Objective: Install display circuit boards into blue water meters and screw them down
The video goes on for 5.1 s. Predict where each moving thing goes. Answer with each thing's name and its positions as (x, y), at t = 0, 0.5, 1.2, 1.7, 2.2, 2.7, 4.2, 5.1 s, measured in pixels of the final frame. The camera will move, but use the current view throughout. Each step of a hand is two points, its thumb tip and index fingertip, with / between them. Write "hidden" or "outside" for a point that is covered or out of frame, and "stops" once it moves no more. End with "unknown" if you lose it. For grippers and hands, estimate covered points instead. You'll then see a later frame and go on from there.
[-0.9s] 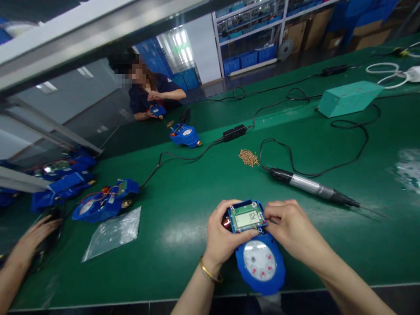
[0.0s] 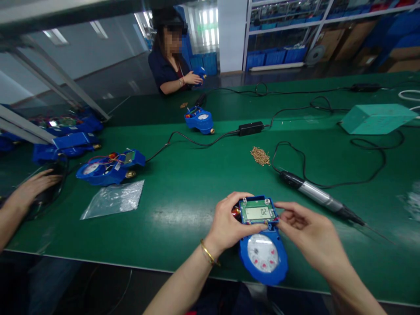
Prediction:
left hand: (269, 229)/(257, 200) (269, 227)/(258, 201) (260, 239)/(258, 200) (259, 233)/(258, 200) (260, 233)/(258, 200) (264, 237)/(260, 201) (262, 236)/(242, 213) (262, 237)/(243, 216)
right hand: (274, 217)/(272, 212) (276, 225)/(274, 208) (266, 224)/(266, 192) (285, 217)/(278, 192) (278, 228)/(272, 213) (277, 232)/(274, 205) (267, 227)/(264, 201) (266, 227)/(264, 201)

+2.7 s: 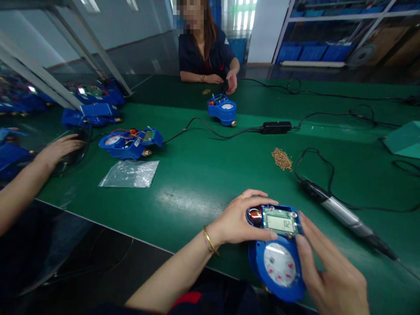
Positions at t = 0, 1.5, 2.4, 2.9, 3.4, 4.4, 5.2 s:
blue water meter: (276, 254) (274, 251) (275, 252) (274, 250) (271, 247) stops
left hand: (282, 245)/(283, 207) (281, 244)/(259, 215) (279, 244)/(258, 218) (278, 245)/(258, 215) (274, 242)/(260, 199) (280, 242)/(276, 211) (278, 250)/(276, 210)
right hand: (296, 243)/(299, 215) (283, 235)/(284, 208) (282, 235)/(283, 207) (279, 234)/(278, 206) (277, 236)/(275, 210) (279, 238)/(292, 205) (279, 237)/(285, 217)

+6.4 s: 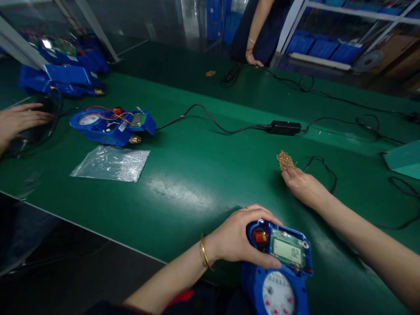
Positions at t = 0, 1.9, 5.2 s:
black and silver electric screwdriver: (342, 230) (342, 230) outside
left hand: (285, 276)/(284, 230) (284, 274)/(280, 216) (279, 268)/(264, 241)
right hand: (291, 179)/(286, 182) (300, 194)/(296, 199) outside

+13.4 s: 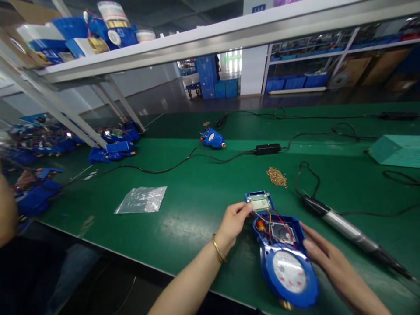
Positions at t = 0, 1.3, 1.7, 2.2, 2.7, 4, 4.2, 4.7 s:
display circuit board in blue holder: (260, 203) (280, 200) (282, 202) (285, 203) stops
left hand: (255, 202)/(257, 213) (273, 215)/(270, 219) (269, 216)/(271, 228) (272, 218)/(270, 223) (271, 218)/(271, 224) (276, 221)/(273, 222) (273, 218)/(271, 221) (276, 217)/(272, 224)
right hand: (302, 235)/(295, 220) (288, 214)/(286, 207) (289, 215)/(288, 209) (293, 218)/(291, 211) (293, 219)/(292, 212) (293, 222)/(294, 216) (293, 223)/(295, 217) (294, 225)/(297, 219)

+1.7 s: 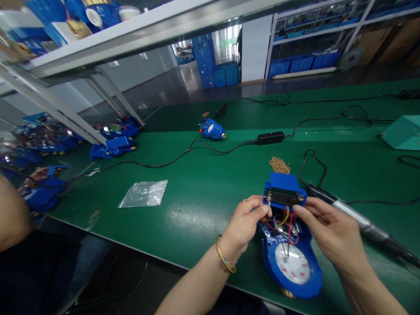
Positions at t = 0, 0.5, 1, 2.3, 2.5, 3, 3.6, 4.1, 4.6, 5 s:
display circuit board in blue holder: (284, 193) (287, 194) (287, 194) (287, 196) (287, 196) (288, 196) (289, 197) (289, 198) (287, 199) (290, 203)
left hand: (270, 208)/(272, 220) (273, 211)/(271, 216) (272, 210)/(272, 216) (277, 213)/(274, 215) (274, 210)/(272, 214) (277, 209)/(273, 217) (277, 213)/(272, 216) (273, 213)/(272, 216) (273, 214)/(271, 215) (279, 221)/(270, 178)
right hand: (291, 207)/(290, 201) (295, 210)/(294, 202) (295, 211)/(295, 203) (295, 214)/(297, 208) (296, 215)/(297, 209) (297, 217)/(299, 211) (298, 215)/(299, 210) (297, 217)/(300, 211) (298, 212)/(304, 208) (300, 213)/(295, 210)

